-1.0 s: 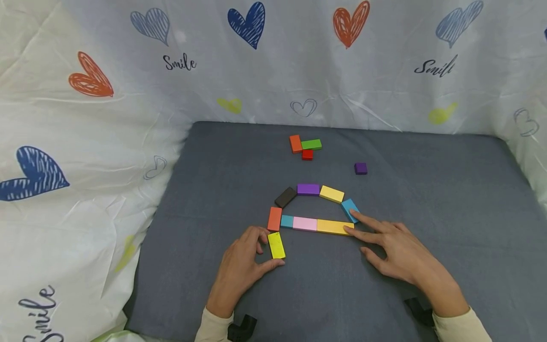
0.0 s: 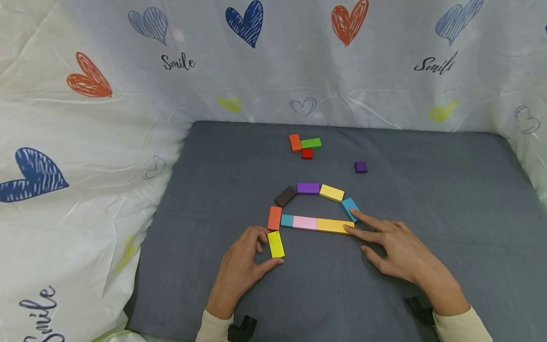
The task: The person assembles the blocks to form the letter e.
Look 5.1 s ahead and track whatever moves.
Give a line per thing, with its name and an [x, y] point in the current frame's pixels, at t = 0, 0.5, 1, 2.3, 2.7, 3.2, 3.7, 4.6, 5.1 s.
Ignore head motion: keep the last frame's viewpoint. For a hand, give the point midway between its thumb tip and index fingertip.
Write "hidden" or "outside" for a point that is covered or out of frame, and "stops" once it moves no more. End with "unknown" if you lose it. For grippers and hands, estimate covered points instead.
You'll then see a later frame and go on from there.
left hand: [273, 253] [273, 252] [265, 246] [271, 144] [286, 144] [293, 142] [297, 143] [293, 138] [294, 146]

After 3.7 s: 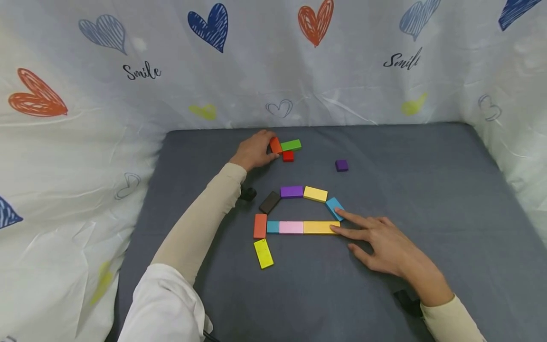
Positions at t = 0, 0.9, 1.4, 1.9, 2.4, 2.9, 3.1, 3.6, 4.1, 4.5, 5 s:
coral rectangular block: [275, 145] [270, 140] [271, 149] [271, 168] [269, 203] [261, 244] [265, 258] [270, 283] [275, 286] [276, 285] [279, 278]
left hand: [275, 146] [271, 141] [272, 150] [269, 170] [266, 205] [261, 245] [265, 259] [270, 285] [279, 298] [271, 297] [274, 292]

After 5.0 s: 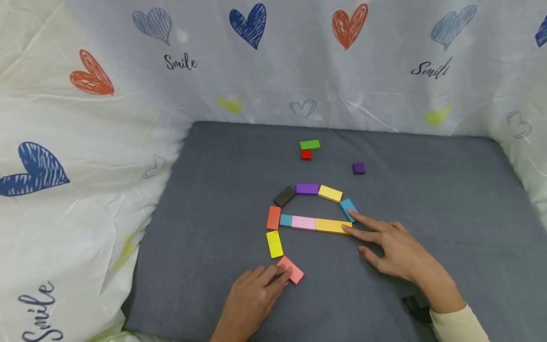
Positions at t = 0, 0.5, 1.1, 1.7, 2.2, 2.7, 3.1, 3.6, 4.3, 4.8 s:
green rectangular block: [310, 145] [310, 145] [310, 145] [310, 145] [310, 145] [310, 145] [310, 145] [310, 145] [316, 144] [327, 141]
left hand: [285, 284] [286, 283] [286, 283] [287, 283] [287, 280] [264, 208] [288, 153] [305, 138] [313, 147] [328, 141]

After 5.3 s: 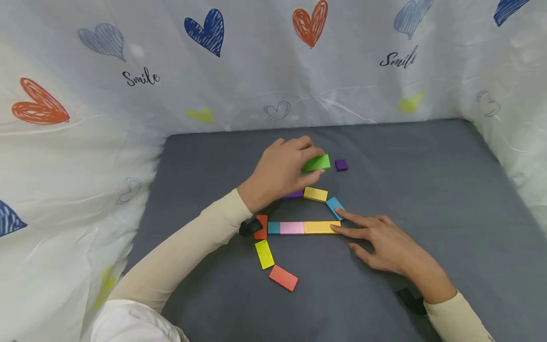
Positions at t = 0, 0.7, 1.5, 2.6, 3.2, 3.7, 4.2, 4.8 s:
green rectangular block: [317, 163] [329, 237] [320, 278] [312, 286] stops
left hand: [320, 163] [332, 239] [323, 280] [313, 289] [310, 288] [310, 288] [310, 268] [281, 177]

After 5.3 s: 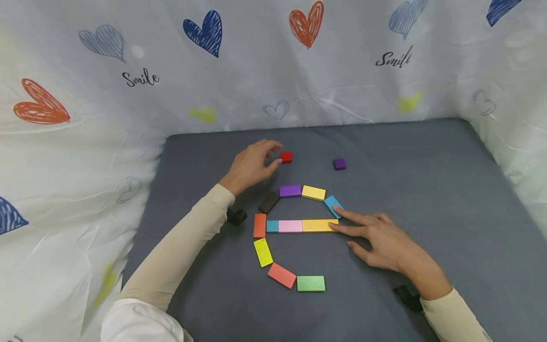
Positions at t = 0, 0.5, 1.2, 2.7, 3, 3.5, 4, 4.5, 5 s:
small red square block: [286, 157] [287, 157] [286, 153] [338, 253] [340, 266] [339, 277] [336, 281] stops
left hand: [280, 155] [289, 156] [287, 153] [340, 256] [341, 269] [340, 281] [337, 283] stops

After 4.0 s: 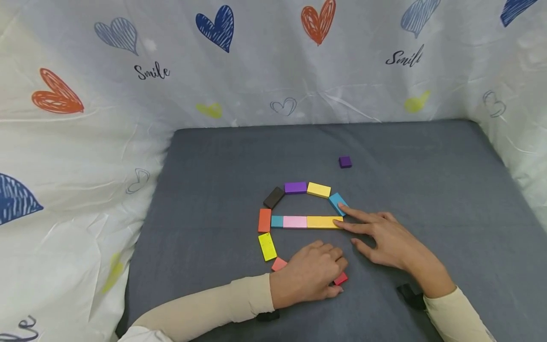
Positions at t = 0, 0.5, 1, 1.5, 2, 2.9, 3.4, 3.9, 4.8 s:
small purple square block: [345, 161] [345, 161] [345, 161] [345, 161] [345, 161] [345, 161] [349, 162] [344, 159] [328, 165]
left hand: [341, 280] [340, 279] [340, 283] [339, 264] [333, 187] [340, 156] [348, 162] [343, 161] [326, 167]

